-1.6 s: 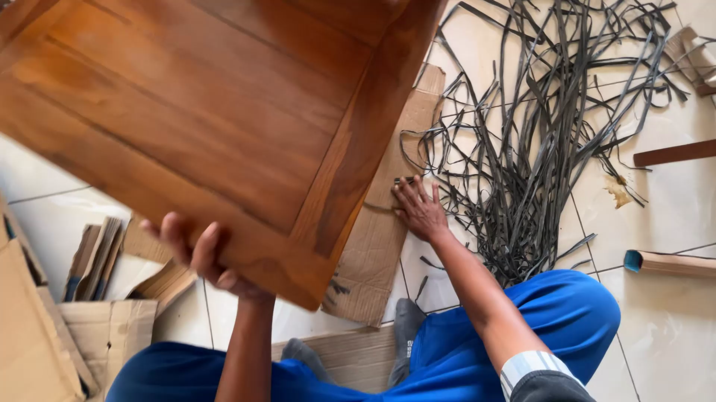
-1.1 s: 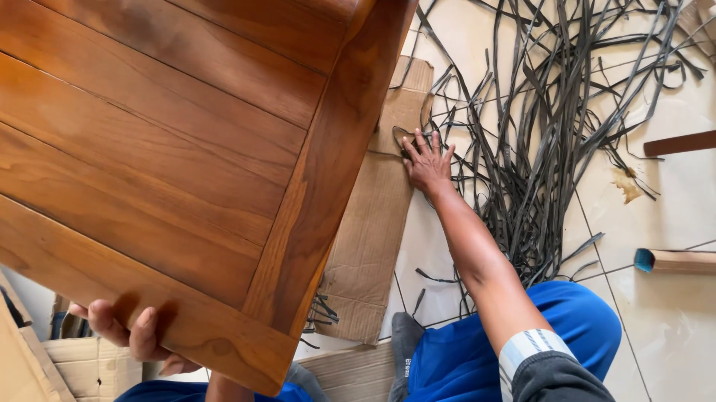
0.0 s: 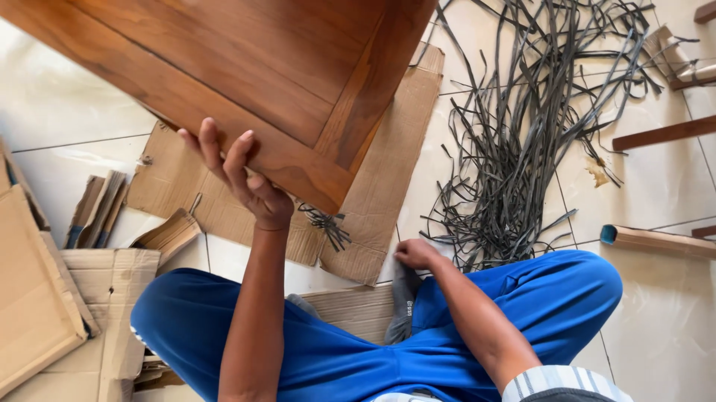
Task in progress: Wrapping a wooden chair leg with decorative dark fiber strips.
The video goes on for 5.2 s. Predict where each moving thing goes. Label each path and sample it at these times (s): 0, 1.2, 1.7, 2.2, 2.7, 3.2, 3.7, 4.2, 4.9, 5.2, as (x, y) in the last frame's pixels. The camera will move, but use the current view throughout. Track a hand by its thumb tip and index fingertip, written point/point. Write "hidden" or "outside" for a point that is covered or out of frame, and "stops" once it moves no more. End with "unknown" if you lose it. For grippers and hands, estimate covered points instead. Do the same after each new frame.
wooden chair: (246, 61) (248, 59) (248, 41) (228, 44) (204, 68) (191, 90) (227, 50) (272, 17) (288, 27) (283, 36)
left hand: (255, 182)/(250, 133) (65, 63)/(17, 64) (64, 44)/(81, 43) (107, 104)/(106, 107) (112, 188)/(103, 192) (121, 222)/(115, 207) (187, 210)/(168, 193) (253, 200)/(232, 171) (274, 204)/(263, 191) (307, 231)/(289, 207)
right hand: (394, 258)/(396, 256) (361, 171)/(367, 118) (421, 113)/(420, 81) (459, 94)/(460, 65) (453, 91)/(443, 61) (488, 112)/(474, 103) (478, 38)/(471, 45) outside (486, 25)/(507, 17) (370, 98)/(436, 61)

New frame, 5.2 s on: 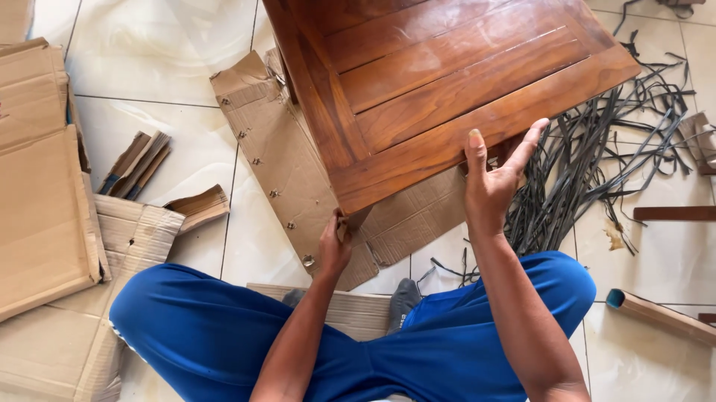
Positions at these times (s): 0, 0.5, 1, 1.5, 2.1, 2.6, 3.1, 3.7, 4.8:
wooden chair: (436, 73) (432, 70) (412, 60) (426, 80) stops
folded cardboard sleeve: (199, 208) (199, 208) (173, 213) (205, 215) (300, 242) (359, 225) (368, 209) (392, 207) (397, 206)
left hand: (349, 235)/(337, 209) (351, 225)/(348, 206) (230, 229)/(225, 218) (270, 203)/(268, 193) (309, 217)/(312, 210) (361, 200)/(343, 183) (378, 210)/(348, 172) (392, 208)/(376, 186) (400, 206)/(385, 191)
right hand: (475, 138)/(547, 121) (517, 114)/(556, 98) (435, 169)/(430, 168) (370, 232)/(372, 224) (343, 241)/(354, 198) (372, 218)/(391, 191) (372, 209)/(389, 179) (379, 232)/(391, 198) (453, 242)/(450, 239)

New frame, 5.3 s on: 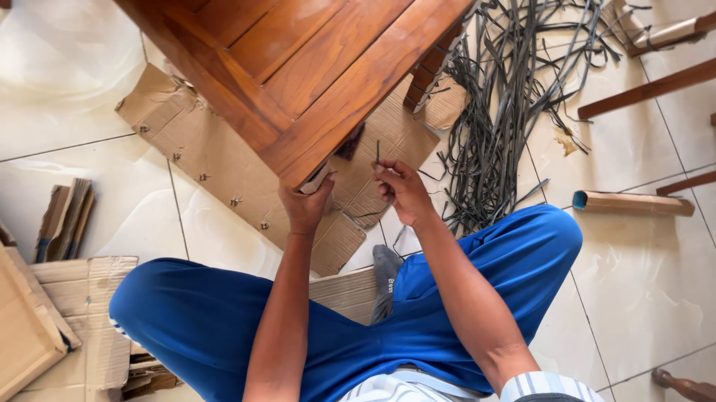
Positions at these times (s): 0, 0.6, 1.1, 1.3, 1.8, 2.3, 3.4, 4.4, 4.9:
folded cardboard sleeve: (315, 181) (285, 201) (278, 225) (279, 225) (273, 219) (259, 227) (219, 255) stops
short dark fiber strip: (378, 162) (333, 173) (325, 189) (325, 184) (315, 180) (271, 181) (303, 204) stops
left hand: (335, 179)/(305, 160) (331, 185)/(292, 152) (325, 197)/(296, 148) (321, 195)/(296, 150) (269, 173)/(276, 156) (245, 185)/(265, 179) (305, 209)/(311, 214) (318, 216)/(315, 223) (300, 214)/(304, 206)
right hand: (377, 170)/(377, 164) (327, 158)/(327, 162) (302, 199)/(303, 158) (301, 202)/(303, 163) (300, 196)/(300, 158) (289, 195)/(297, 155) (310, 185)/(311, 174) (302, 199)/(305, 200) (302, 203)/(308, 205)

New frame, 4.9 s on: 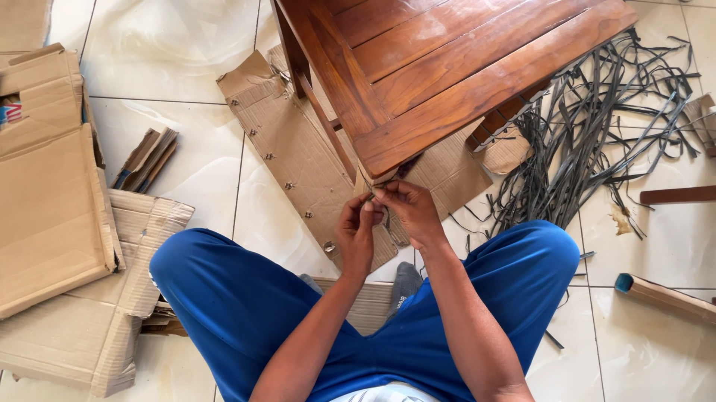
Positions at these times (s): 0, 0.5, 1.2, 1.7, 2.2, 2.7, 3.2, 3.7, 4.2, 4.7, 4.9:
left hand: (370, 204)/(374, 198) (368, 203)/(373, 206) (353, 198)/(363, 200) (362, 193)/(366, 193) (365, 199)/(364, 191) (363, 202)/(361, 198) (356, 195)/(356, 197) (367, 204)/(365, 205) (368, 203)/(364, 205) (362, 198)/(371, 195) (362, 197)/(369, 195)
right hand: (375, 193)/(380, 197) (380, 207)/(382, 202) (372, 204)/(368, 199) (373, 199)/(372, 200) (373, 200)/(370, 199) (382, 206)/(377, 200) (394, 192)/(395, 191) (387, 204)/(386, 199) (375, 205)/(369, 196) stops

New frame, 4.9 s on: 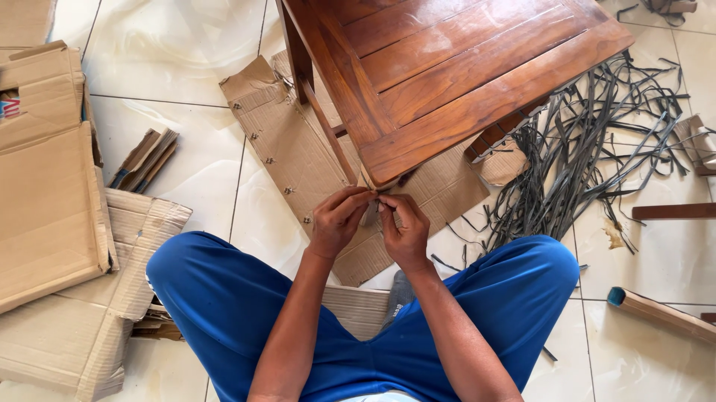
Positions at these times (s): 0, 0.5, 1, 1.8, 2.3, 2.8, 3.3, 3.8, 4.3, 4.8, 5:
left hand: (366, 197)/(374, 195) (367, 197)/(372, 195) (369, 197)/(374, 196) (371, 201)/(371, 196) (370, 198)/(370, 194) (370, 197)/(370, 194) (367, 192)/(366, 190) (363, 216)/(363, 221) (407, 243)/(405, 241) stops
right hand: (382, 202)/(377, 198) (381, 202)/(383, 200) (382, 200)/(380, 195) (381, 205)/(380, 199) (380, 203)/(377, 198) (381, 202)/(380, 200) (387, 210)/(386, 207) (400, 229)/(399, 222) (444, 244)/(453, 241) (466, 245)/(474, 241) (486, 246)/(488, 241)

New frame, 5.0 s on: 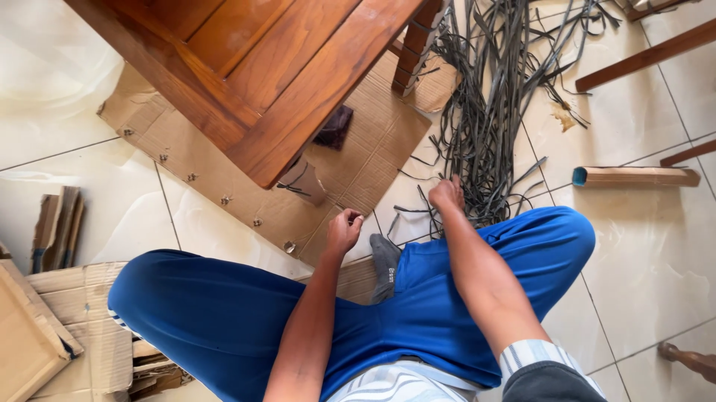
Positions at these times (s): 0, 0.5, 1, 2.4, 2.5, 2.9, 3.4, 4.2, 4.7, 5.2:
short dark fiber strip: (421, 178) (407, 173) (355, 197) (301, 164) (297, 166) (301, 184) (304, 188) (287, 212) (282, 215) (277, 218)
left hand: (361, 219)/(360, 216) (365, 209)/(365, 204) (350, 193)/(352, 192) (235, 185)/(233, 184) (231, 190)/(229, 191) (265, 205)/(262, 197) (273, 207)/(272, 205) (289, 216)/(286, 212) (286, 223)/(285, 220) (272, 234)/(274, 220)
right hand: (440, 190)/(441, 184) (405, 171)/(403, 164) (360, 200)/(362, 193) (300, 154)/(297, 158) (298, 159)/(296, 163) (304, 192)/(303, 188) (305, 190)/(304, 185) (284, 205)/(286, 202) (278, 209)/(287, 206) (274, 216)/(271, 213)

